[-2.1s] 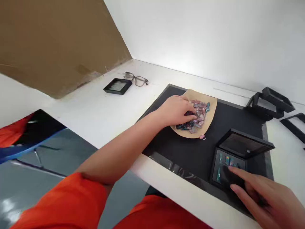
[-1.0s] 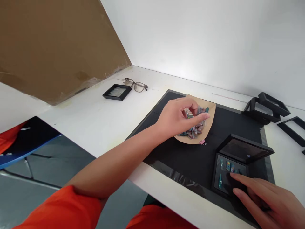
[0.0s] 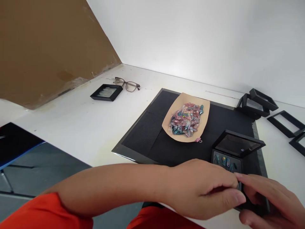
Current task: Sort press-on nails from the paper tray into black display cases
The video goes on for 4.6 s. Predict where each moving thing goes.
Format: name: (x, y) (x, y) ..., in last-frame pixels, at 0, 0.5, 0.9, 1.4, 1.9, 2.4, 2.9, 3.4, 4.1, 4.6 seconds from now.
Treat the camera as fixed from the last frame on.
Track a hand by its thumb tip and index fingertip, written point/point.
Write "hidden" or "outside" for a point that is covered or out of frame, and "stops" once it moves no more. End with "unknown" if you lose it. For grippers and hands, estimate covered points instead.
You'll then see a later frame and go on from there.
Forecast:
teal press-on nail: hidden hidden hidden (231, 184) (228, 184) (225, 183) (226, 181) stops
left hand: (250, 210)/(220, 199) (239, 202)/(223, 206) (249, 195)/(214, 199) (238, 218)/(202, 201) outside/(196, 205) outside/(199, 204) (228, 180)/(212, 177) (224, 171)/(211, 170) (222, 179)/(215, 173) (218, 183)/(215, 172)
right hand: (241, 210)/(230, 174) (244, 199)/(231, 177) (241, 184)/(228, 166) (234, 186)/(225, 177) (232, 187)/(219, 178) (229, 187)/(221, 175) (229, 188)/(221, 173) (244, 172)/(237, 162) (240, 174)/(236, 174) (240, 173)/(235, 172)

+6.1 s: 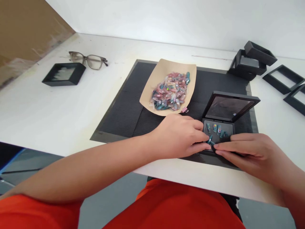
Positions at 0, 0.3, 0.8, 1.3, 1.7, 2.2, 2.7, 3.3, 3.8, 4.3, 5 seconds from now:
teal press-on nail: (213, 145) (215, 138) (217, 138) (215, 137) (215, 137) (215, 137) (215, 137) (215, 137) (215, 137) (214, 137) (215, 141)
left hand: (209, 146)/(203, 141) (209, 147)/(198, 141) (213, 150)/(198, 146) (212, 151)/(202, 146) (213, 140)/(203, 134) (211, 140)/(205, 130) (211, 143)/(208, 128) (207, 141)/(203, 129) (207, 139)/(202, 135) (210, 145)/(207, 136) (209, 147)/(199, 141)
right hand: (221, 147)/(213, 152) (221, 144)/(215, 146) (223, 145)/(222, 150) (220, 147)/(215, 147) (234, 135)/(230, 139) (228, 139)/(223, 138) (231, 136)/(222, 136) (231, 133)/(228, 129) (225, 142)/(217, 142) (224, 141)/(216, 136) (223, 145)/(220, 146)

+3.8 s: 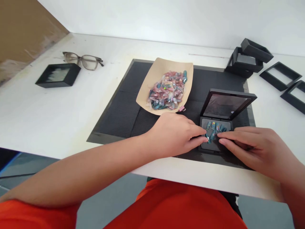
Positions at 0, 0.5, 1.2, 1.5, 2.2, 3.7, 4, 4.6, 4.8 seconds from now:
dark teal glitter press-on nail: hidden hidden hidden hidden hidden hidden hidden (190, 94) (201, 116)
left hand: (206, 137)/(201, 133) (208, 144)/(205, 134) (208, 146)/(198, 139) (210, 148)/(201, 141) (174, 77)/(174, 62) (166, 84)/(180, 76) (167, 67)/(177, 57) (192, 102)/(205, 73) (208, 132)/(247, 127)
right hand: (224, 139)/(216, 140) (223, 138)/(214, 135) (222, 143)/(218, 144) (218, 143)/(216, 147) (226, 143)/(221, 145) (225, 140)/(220, 127) (229, 140)/(221, 129) (225, 139)/(218, 135) (223, 137)/(215, 134)

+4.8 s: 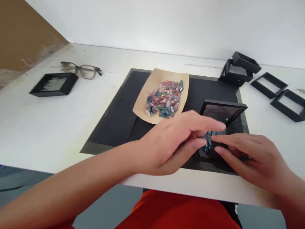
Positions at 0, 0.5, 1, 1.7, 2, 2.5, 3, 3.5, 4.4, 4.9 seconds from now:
dark teal glitter press-on nail: (196, 129) (227, 192) (224, 180) (227, 187) (225, 181) (225, 164) (225, 153) (220, 153) hidden hidden
left hand: (203, 143)/(237, 140) outside/(205, 178) outside/(203, 175) (229, 207)/(216, 176) (249, 209)/(208, 161) (252, 227)/(209, 169) (221, 179)/(198, 170) (218, 163)/(196, 164) (199, 136)/(202, 187) (223, 195)/(189, 189)
right hand: (219, 145)/(211, 143) (228, 200)/(210, 154) (222, 179)/(221, 181) (234, 208)/(235, 197) (219, 205)/(228, 182) (218, 203)/(214, 186) (225, 154)/(223, 150) (216, 156)/(217, 156) (218, 153)/(213, 155) (215, 153)/(213, 153)

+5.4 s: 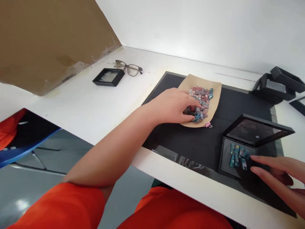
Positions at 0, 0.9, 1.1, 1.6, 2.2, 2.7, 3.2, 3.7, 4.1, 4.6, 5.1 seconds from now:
left hand: (191, 115)/(198, 110) (195, 110)/(205, 106) (198, 106)/(204, 105) (198, 99)/(204, 80) (194, 96)/(199, 74) (185, 104)/(204, 88) (189, 98)/(208, 78) (183, 107)/(202, 94) (188, 105)/(211, 77) (199, 104)/(197, 104) (199, 98)/(197, 101)
right hand: (257, 174)/(248, 164) (254, 172)/(245, 163) (253, 170)/(244, 163) (258, 170)/(250, 163) (264, 168)/(253, 159) (260, 168)/(249, 160) (262, 168)/(251, 160) (252, 168)/(246, 156) (262, 169)/(251, 159) (263, 168)/(252, 159) (265, 167)/(252, 160)

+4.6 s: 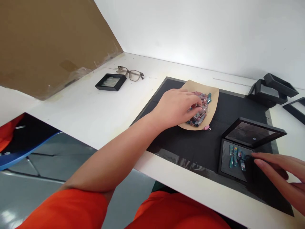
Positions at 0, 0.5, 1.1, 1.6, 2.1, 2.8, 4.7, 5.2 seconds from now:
silvery gray press-on nail: hidden hidden hidden hidden hidden (241, 149) outside (268, 218)
left hand: (198, 108)/(196, 108) (198, 102)/(196, 105) (191, 111)/(190, 111) (198, 101)/(199, 103) (203, 98)/(196, 108) (244, 159)/(208, 166) outside (263, 215)/(254, 217)
right hand: (259, 168)/(249, 160) (262, 167)/(249, 161) (263, 167)/(252, 158) (263, 170)/(250, 160) (264, 169)/(252, 161) (266, 171)/(251, 169) unknown

